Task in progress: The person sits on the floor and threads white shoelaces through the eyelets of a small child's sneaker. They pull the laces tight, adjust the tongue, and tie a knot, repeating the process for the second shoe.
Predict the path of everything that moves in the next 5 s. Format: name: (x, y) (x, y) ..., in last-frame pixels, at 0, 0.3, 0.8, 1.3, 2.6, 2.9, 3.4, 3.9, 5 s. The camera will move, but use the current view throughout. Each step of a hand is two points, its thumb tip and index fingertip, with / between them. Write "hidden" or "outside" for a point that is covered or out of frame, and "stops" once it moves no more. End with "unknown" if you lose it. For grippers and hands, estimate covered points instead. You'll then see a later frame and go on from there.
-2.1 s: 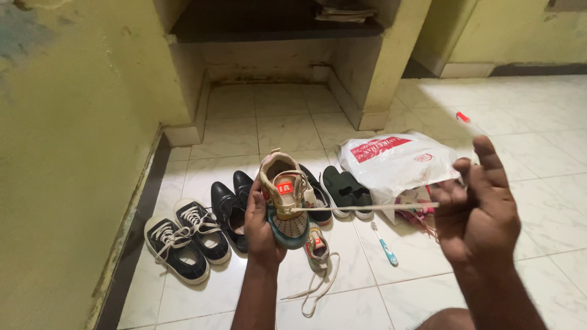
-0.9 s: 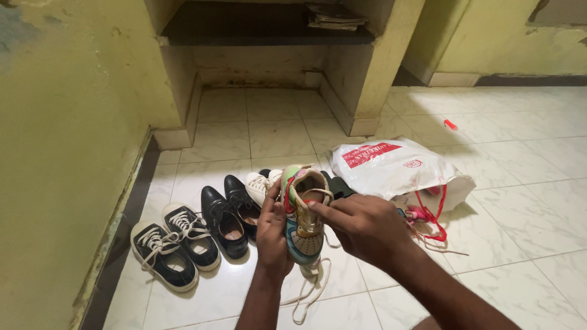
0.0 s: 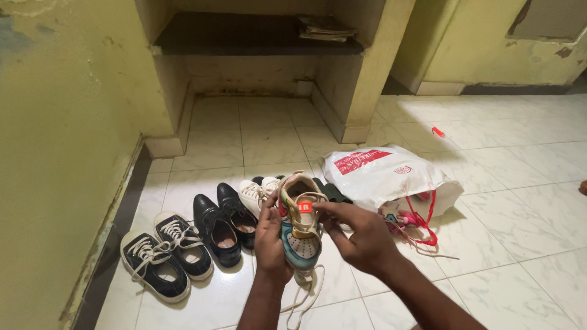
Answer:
small multicolored child's sneaker: (301, 223) (303, 229) (309, 227) (303, 221) (303, 225) (310, 224) (314, 226) (322, 234) (318, 220)
white shoelace: (312, 215) (318, 238) (318, 252) (312, 230) (321, 244) (318, 235) (322, 226) (328, 237) (322, 211)
left hand: (272, 208)/(281, 189) (278, 208)/(274, 191) (315, 239)/(314, 227) (298, 216)/(301, 211) (295, 224)/(300, 221) (309, 227)/(313, 218) (306, 233)/(318, 220) (319, 244)/(329, 229) (303, 222)/(302, 222)
right hand: (322, 226)/(313, 204) (321, 226)/(325, 218) (319, 230)/(320, 227) (319, 238)/(338, 211) (373, 243)/(362, 231) (330, 236)/(328, 226) (327, 236)/(327, 229) (337, 245)/(337, 236) (338, 224)/(345, 202)

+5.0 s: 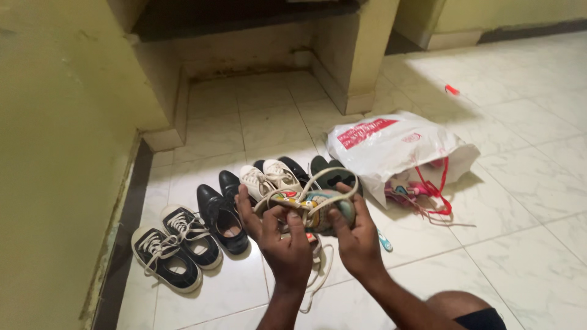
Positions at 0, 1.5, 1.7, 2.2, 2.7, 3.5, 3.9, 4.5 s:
small multicolored child's sneaker: (310, 209) (383, 162) (386, 171) (369, 223) (369, 212) (358, 213) (374, 212) (390, 204)
white shoelace: (312, 200) (348, 225) (346, 235) (359, 238) (358, 223) (337, 228) (356, 221) (373, 224)
left hand: (292, 214)/(291, 214) outside/(281, 320) outside (264, 207)/(236, 179) (348, 242)/(344, 230) (302, 220)/(299, 216) (342, 233)/(347, 241) (357, 250)/(354, 250)
right hand: (332, 211)/(339, 185) (440, 131)/(392, 126) (441, 136)/(390, 131) (411, 174)/(355, 173) (413, 175)/(359, 170) (397, 172)/(354, 172) (430, 191)/(379, 164) (457, 184)/(405, 154)

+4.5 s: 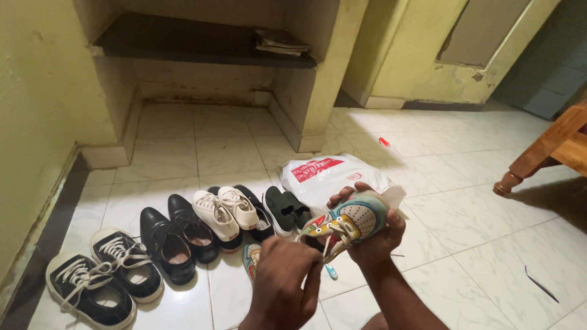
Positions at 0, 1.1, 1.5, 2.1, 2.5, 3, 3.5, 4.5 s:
small multicolored child's sneaker: (346, 225) (324, 231) (318, 230) (319, 232) (316, 233) (312, 234) (295, 224) (245, 214)
white shoelace: (334, 238) (302, 260) (299, 241) (302, 240) (302, 240) (308, 236) (292, 238) (275, 232)
left hand: (319, 261)/(318, 260) (258, 323)/(258, 318) (285, 234)/(284, 230) (295, 245)/(285, 237) (301, 247)/(290, 235) (301, 247)/(269, 213) (283, 244)/(277, 221) (233, 237)/(227, 216)
right hand: (396, 210)/(358, 185) (361, 207)/(331, 195) (351, 216)/(325, 203) (351, 217)/(324, 205) (350, 219)/(325, 206) (346, 214)/(313, 210) (337, 218)/(334, 210) (358, 212)/(354, 214)

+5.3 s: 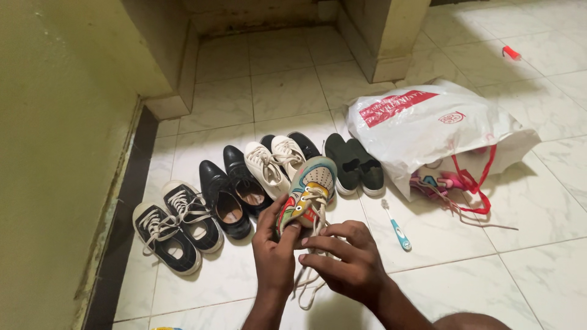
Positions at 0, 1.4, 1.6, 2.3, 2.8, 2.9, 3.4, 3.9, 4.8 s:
small multicolored child's sneaker: (307, 196) (326, 225) (320, 222) (316, 222) (300, 220) (295, 219) (312, 220) (329, 230) (343, 235)
white shoelace: (317, 225) (332, 239) (329, 242) (321, 246) (320, 237) (321, 232) (355, 221) (331, 239) (341, 228)
left hand: (294, 224)/(288, 198) (320, 236)/(314, 210) (319, 236)/(313, 212) (299, 225)/(300, 214) (277, 218)/(281, 206) (270, 216)/(273, 202) (291, 221)/(295, 205) (314, 226)/(316, 214) (324, 226)/(333, 225)
right hand: (309, 258)/(307, 257) (337, 242)/(333, 240) (330, 243)/(327, 243) (328, 246)/(331, 242) (334, 239)/(346, 246) (348, 227)/(351, 238) (463, 174)/(445, 184) (374, 222)/(371, 210) (350, 239)/(350, 233)

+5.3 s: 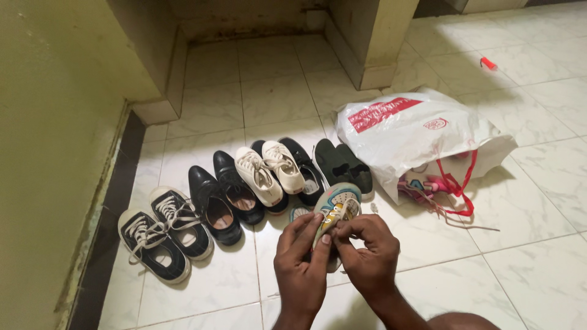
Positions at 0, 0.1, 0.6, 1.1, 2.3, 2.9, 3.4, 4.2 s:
small multicolored child's sneaker: (335, 218) (332, 218) (314, 208) (316, 233) (222, 230) (235, 212) (240, 211) (225, 246)
white shoelace: (341, 215) (338, 215) (329, 227) (337, 226) (238, 225) (233, 215) (233, 216) (215, 259)
left hand: (325, 237)/(321, 216) (322, 237)/(319, 215) (324, 237)/(323, 213) (322, 248)/(324, 230) (224, 265)/(210, 238) (231, 243)/(218, 220) (220, 233)/(203, 214) (217, 245)/(209, 232)
right hand: (336, 232)/(342, 228) (335, 232)/(339, 224) (335, 223)/(329, 216) (348, 204)/(340, 203) (233, 272)/(237, 202) (232, 253)/(255, 205) (257, 248)/(250, 226) (235, 267)/(243, 227)

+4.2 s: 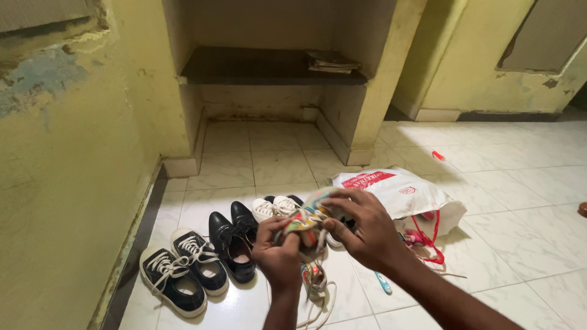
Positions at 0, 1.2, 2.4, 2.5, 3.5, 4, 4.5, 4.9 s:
small multicolored child's sneaker: (309, 225) (353, 231) (394, 318) (397, 324) (329, 265) (333, 250) (336, 254) (329, 262)
white shoelace: (314, 222) (379, 230) (390, 300) (390, 306) (330, 237) (333, 237) (330, 245) (318, 247)
left hand: (293, 233)/(290, 223) (331, 241)/(334, 224) (383, 317)/(379, 303) (378, 314)/(378, 308) (315, 257)/(318, 260) (341, 260)/(347, 253) (326, 272)/(325, 272) (311, 250)/(316, 253)
right hand: (327, 223)/(329, 205) (426, 208)/(406, 189) (409, 291)/(395, 303) (409, 292)/(397, 306) (359, 235)/(347, 230) (351, 225)/(325, 238) (338, 249)/(328, 231) (344, 248)/(342, 246)

